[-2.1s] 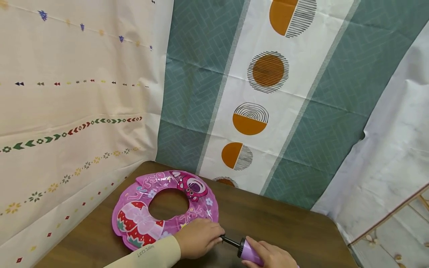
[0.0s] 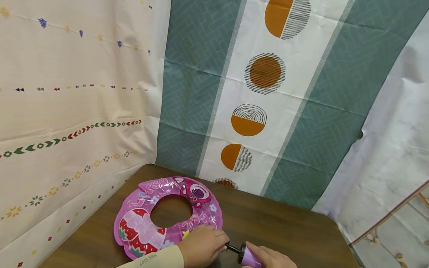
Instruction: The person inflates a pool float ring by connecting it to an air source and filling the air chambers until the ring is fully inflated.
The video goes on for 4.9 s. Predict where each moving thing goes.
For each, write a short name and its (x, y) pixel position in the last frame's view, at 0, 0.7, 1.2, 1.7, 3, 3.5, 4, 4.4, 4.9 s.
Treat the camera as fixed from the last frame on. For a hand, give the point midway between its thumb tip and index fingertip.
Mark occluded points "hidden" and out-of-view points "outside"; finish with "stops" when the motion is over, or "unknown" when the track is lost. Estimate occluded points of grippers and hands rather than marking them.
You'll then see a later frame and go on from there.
pink inflatable swim ring: (168, 231) (167, 228) (164, 223) (167, 231) (167, 228) (164, 224) (163, 224) (164, 227) (163, 223)
purple hand air pump: (249, 257) (250, 255) (258, 257) (241, 252) (238, 249) (250, 256) (245, 254) (235, 246) (242, 252)
left hand: (225, 248) (221, 244) (217, 241) (224, 248) (221, 245) (214, 242) (213, 241) (218, 244) (211, 242)
right hand: (243, 257) (243, 254) (253, 259) (229, 252) (227, 248) (244, 257) (241, 254) (223, 247) (239, 255)

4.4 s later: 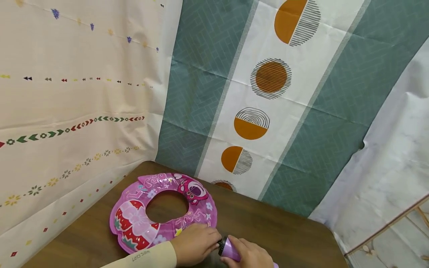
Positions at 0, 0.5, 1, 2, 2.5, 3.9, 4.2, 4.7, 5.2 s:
purple hand air pump: (234, 250) (241, 256) (252, 255) (246, 256) (251, 258) (247, 257) (231, 254) (238, 256) (251, 257)
right hand: (222, 250) (237, 259) (247, 263) (244, 261) unknown

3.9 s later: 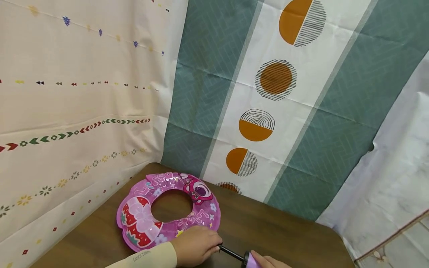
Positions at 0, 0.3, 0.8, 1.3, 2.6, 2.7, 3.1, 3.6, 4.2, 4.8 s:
purple hand air pump: (251, 261) (235, 257) (243, 259) (256, 260) (260, 262) (254, 261) (236, 257) (249, 259) (245, 258) (244, 258)
left hand: (217, 249) (220, 255) (217, 250) (213, 245) (210, 244) (213, 247) (221, 254) (216, 246) (219, 248) (221, 252)

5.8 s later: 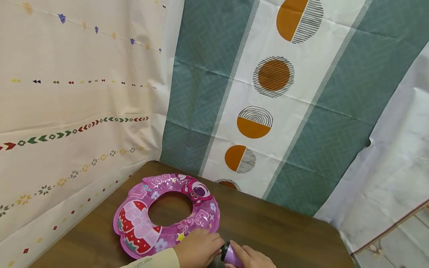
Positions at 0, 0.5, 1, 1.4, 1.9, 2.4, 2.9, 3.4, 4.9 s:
pink inflatable swim ring: (166, 230) (165, 224) (164, 219) (167, 226) (165, 224) (165, 228) (166, 230) (163, 224) (162, 224)
purple hand air pump: (234, 255) (245, 257) (256, 256) (238, 251) (250, 257) (246, 257) (239, 254) (262, 261) (263, 259)
left hand: (220, 253) (216, 245) (214, 241) (222, 247) (218, 245) (217, 246) (224, 248) (215, 244) (215, 246)
right hand: (226, 256) (240, 259) (248, 258) (229, 251) (247, 260) (243, 259) (229, 251) (260, 266) (257, 263)

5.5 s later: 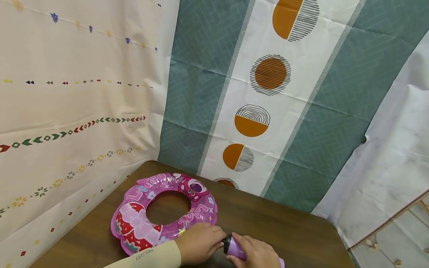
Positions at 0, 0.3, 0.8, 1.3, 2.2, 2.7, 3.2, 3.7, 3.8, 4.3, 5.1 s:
pink inflatable swim ring: (164, 229) (163, 228) (159, 220) (164, 228) (162, 224) (161, 231) (157, 224) (159, 234) (159, 234) (160, 231) (163, 230)
purple hand air pump: (239, 249) (247, 255) (261, 253) (238, 249) (255, 257) (236, 250) (253, 255) (239, 253) (237, 252) (245, 253) (240, 255)
left hand: (222, 245) (220, 246) (214, 237) (221, 245) (215, 243) (219, 247) (212, 241) (219, 248) (219, 249) (220, 244) (221, 250)
right hand: (227, 247) (241, 256) (253, 255) (225, 248) unknown

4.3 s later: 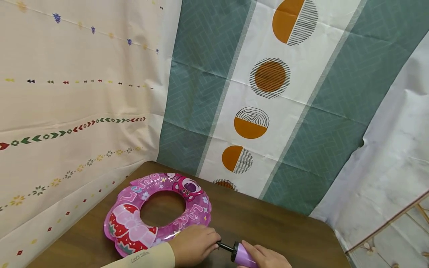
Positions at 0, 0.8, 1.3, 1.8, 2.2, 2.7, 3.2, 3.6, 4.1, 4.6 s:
purple hand air pump: (243, 255) (238, 257) (240, 256) (245, 256) (231, 251) (245, 257) (244, 255) (236, 248) (246, 255) (249, 256)
right hand: (238, 256) (233, 259) (234, 260) (244, 262) (224, 251) (242, 262) (242, 261) (228, 250) (243, 259) (246, 260)

